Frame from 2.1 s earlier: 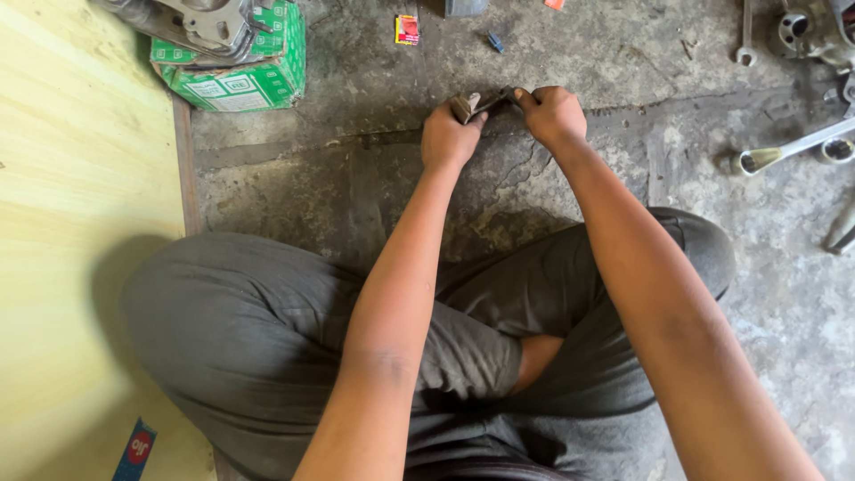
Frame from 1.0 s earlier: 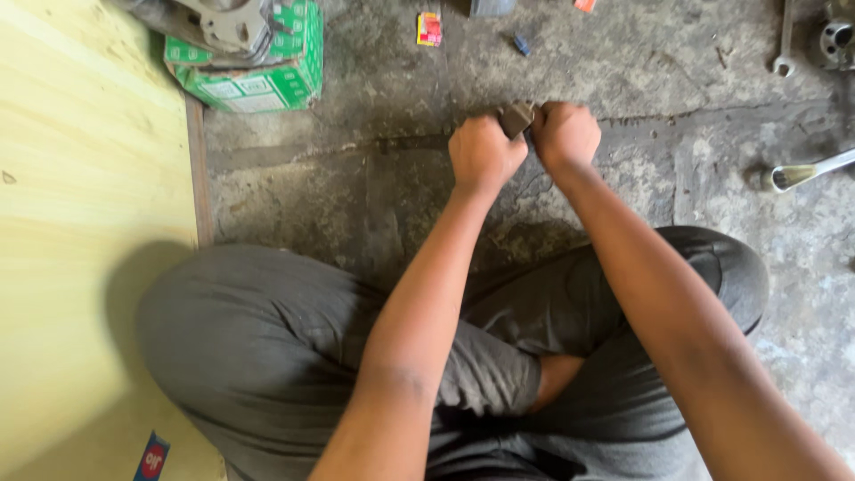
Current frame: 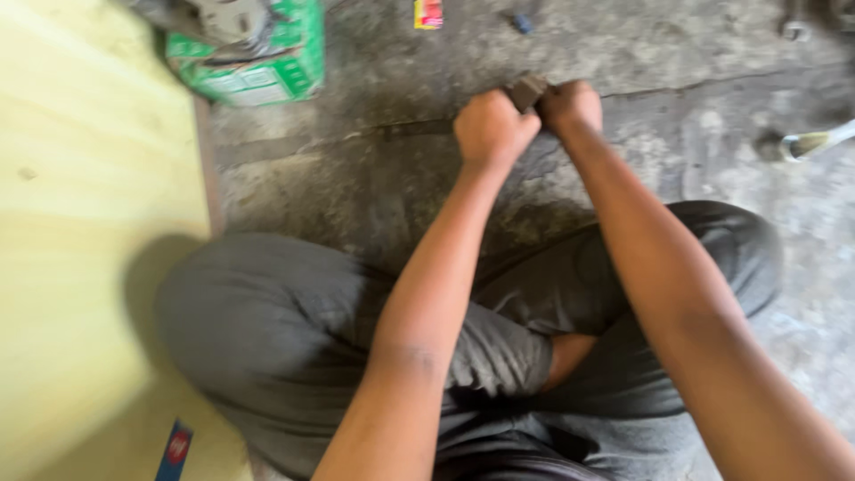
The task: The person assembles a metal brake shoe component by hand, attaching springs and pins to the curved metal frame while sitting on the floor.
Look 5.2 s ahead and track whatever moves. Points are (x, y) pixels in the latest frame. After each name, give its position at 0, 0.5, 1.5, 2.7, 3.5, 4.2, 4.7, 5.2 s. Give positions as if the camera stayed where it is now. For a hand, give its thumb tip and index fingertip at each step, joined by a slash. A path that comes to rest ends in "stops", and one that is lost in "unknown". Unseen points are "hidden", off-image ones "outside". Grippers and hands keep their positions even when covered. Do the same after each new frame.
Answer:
curved metal brake shoe: (528, 92) (520, 101) (508, 128) (523, 111) (520, 92) (523, 87) stops
left hand: (521, 115)/(508, 117) (517, 117)/(505, 116) (508, 134)/(492, 134) (511, 131)/(500, 120) (507, 120)/(496, 109) stops
right hand: (534, 90)/(549, 108) (529, 88)/(542, 101) (587, 63)/(578, 76) (534, 103)/(533, 116) (530, 108)/(545, 108) (531, 101)/(546, 106) (526, 107)/(542, 110) (526, 120)/(540, 113)

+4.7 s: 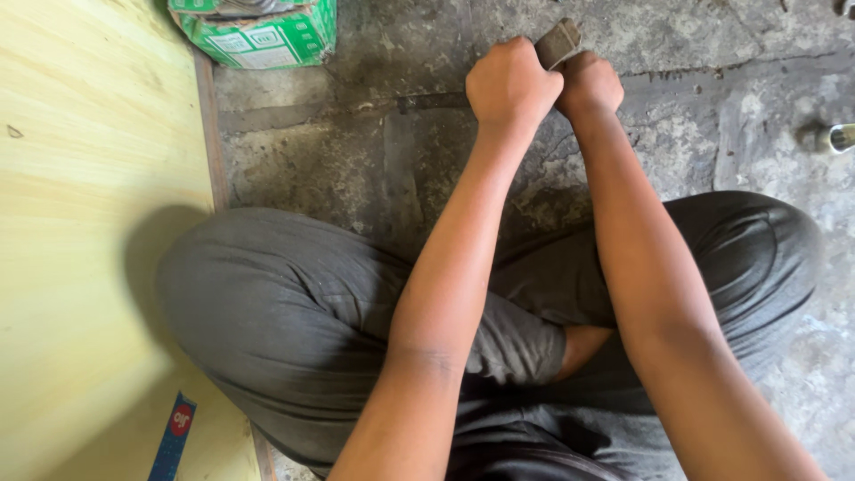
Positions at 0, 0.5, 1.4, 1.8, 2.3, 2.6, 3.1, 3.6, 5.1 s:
curved metal brake shoe: (558, 45) (557, 45) (552, 82) (535, 104) (537, 137) (524, 144) (531, 135) (550, 128) (572, 114)
small folded gray sandpaper: hidden hidden hidden (623, 85) (618, 83) (622, 80) (594, 122) (614, 94) (580, 74)
left hand: (538, 76)/(525, 67) (535, 79)/(525, 69) (543, 106)/(526, 94) (520, 160)/(512, 110) (510, 211)/(510, 198) (501, 187)/(499, 176) (501, 94)/(510, 45) (543, 114)/(520, 82) (568, 128)/(553, 95)
right hand: (551, 72)/(568, 76) (550, 86)/(565, 80) (574, 83)/(589, 94) (638, 70)/(629, 102) (622, 80)/(605, 114) (620, 83)/(603, 93) (599, 116)/(575, 141) (617, 86)/(597, 96) (582, 80)/(590, 91)

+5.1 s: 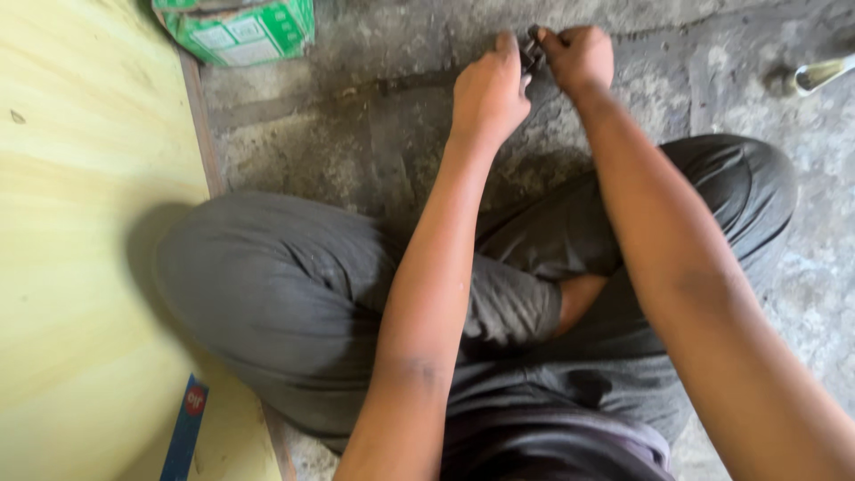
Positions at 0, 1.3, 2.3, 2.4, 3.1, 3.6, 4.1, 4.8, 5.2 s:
curved metal brake shoe: (528, 60) (531, 63) (536, 67) (533, 72) (543, 69) (535, 75) (525, 67) (526, 53) (536, 53)
small folded gray sandpaper: (537, 36) (531, 39) (533, 42) (533, 42) (536, 43) hidden hidden (533, 39) (588, 13)
left hand: (527, 78)/(509, 46) (526, 88)/(509, 60) (534, 87)/(518, 59) (533, 85)/(519, 59) (537, 85)/(521, 63) (535, 84)/(520, 59) (522, 89)/(508, 63) (527, 77)/(512, 48) (528, 73)/(511, 44)
right hand: (540, 41)/(549, 53) (536, 40)/(538, 60) (535, 47)/(547, 64) (532, 47)/(542, 60) (537, 46)/(543, 65) (539, 56)/(542, 65) (535, 60)/(539, 63) (536, 46)/(546, 60) (584, 9)/(587, 21)

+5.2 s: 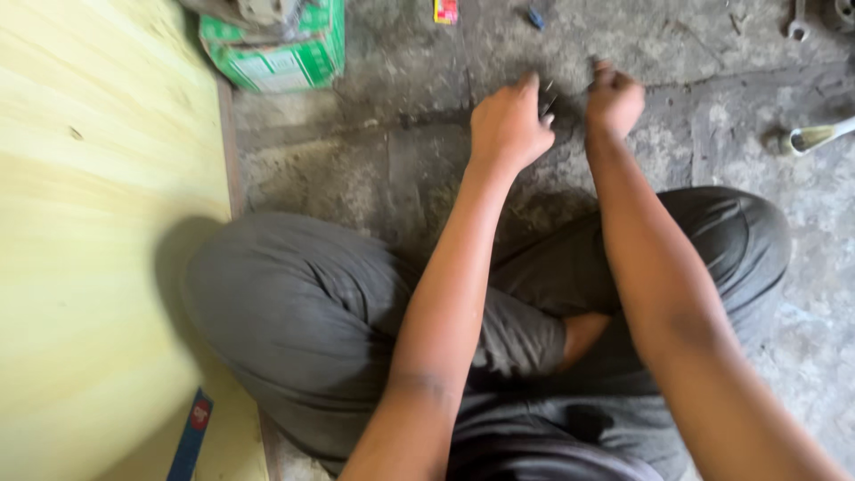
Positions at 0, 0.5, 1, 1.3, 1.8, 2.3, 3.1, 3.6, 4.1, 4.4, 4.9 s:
curved metal brake shoe: (549, 106) (551, 84) (573, 31) (572, 32) (545, 100) (530, 100) stops
small folded gray sandpaper: (596, 68) (638, 46) (624, 46) (625, 47) (628, 46) (548, 81) (549, 82) (544, 87) (558, 84) (551, 86) (547, 86)
left hand: (540, 122)/(526, 94) (552, 99)/(529, 53) (567, 79)/(548, 52) (561, 85)/(547, 48) (532, 117)/(537, 88) (505, 117)/(500, 84) (520, 122)/(515, 120) (525, 117)/(521, 116) (517, 116)/(511, 113) (530, 105)/(516, 110) (530, 115)/(523, 111)
right hand: (592, 65)/(594, 75) (646, 48)/(633, 60) (630, 52)/(612, 55) (631, 52)/(613, 57) (635, 50)/(612, 59) (556, 73)/(562, 89) (555, 74)/(562, 92) (548, 82)/(555, 98) (565, 83)/(570, 77) (555, 95)/(548, 80) (548, 100)/(542, 83)

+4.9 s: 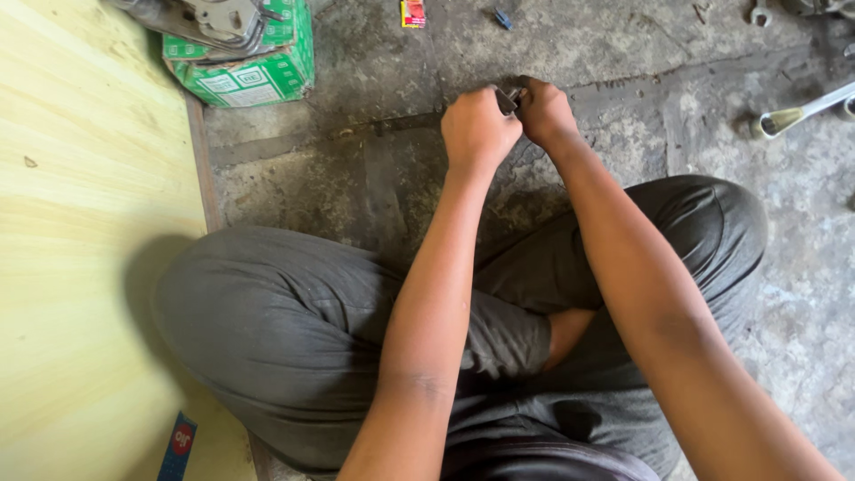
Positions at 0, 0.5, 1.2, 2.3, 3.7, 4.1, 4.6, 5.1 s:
right hand: (526, 97)/(519, 80) (527, 100)/(523, 89) (509, 110)/(514, 93) (527, 89)/(521, 82) (528, 88)/(524, 80) (524, 84)/(516, 79) (520, 89)/(516, 80) (514, 92)/(513, 73)

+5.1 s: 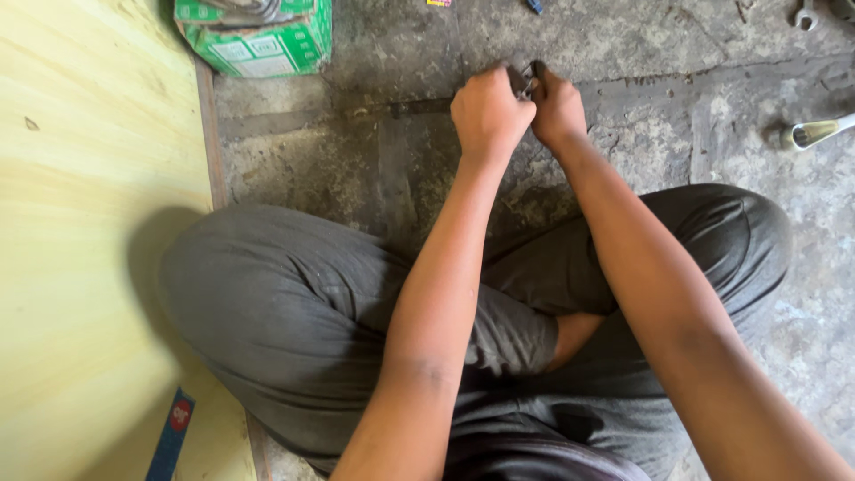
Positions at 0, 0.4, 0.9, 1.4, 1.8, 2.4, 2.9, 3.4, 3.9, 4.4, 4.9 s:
left hand: (521, 90)/(510, 86) (517, 94)/(510, 86) (496, 89)/(487, 71) (493, 88)/(491, 52) (500, 84)/(492, 49) (504, 86)/(495, 49) (502, 85)/(494, 48) (506, 83)/(497, 53) (506, 84)/(495, 49) (506, 95)/(499, 69) (511, 91)/(499, 91)
right hand: (535, 78)/(536, 58) (540, 75)/(538, 58) (537, 88)/(537, 67) (534, 75)/(534, 62) (537, 77)/(535, 58) (534, 77)/(531, 62) (544, 80)/(543, 74) (552, 77)/(552, 72) (542, 79)/(540, 55) (538, 77)/(536, 60) (521, 88)/(521, 73)

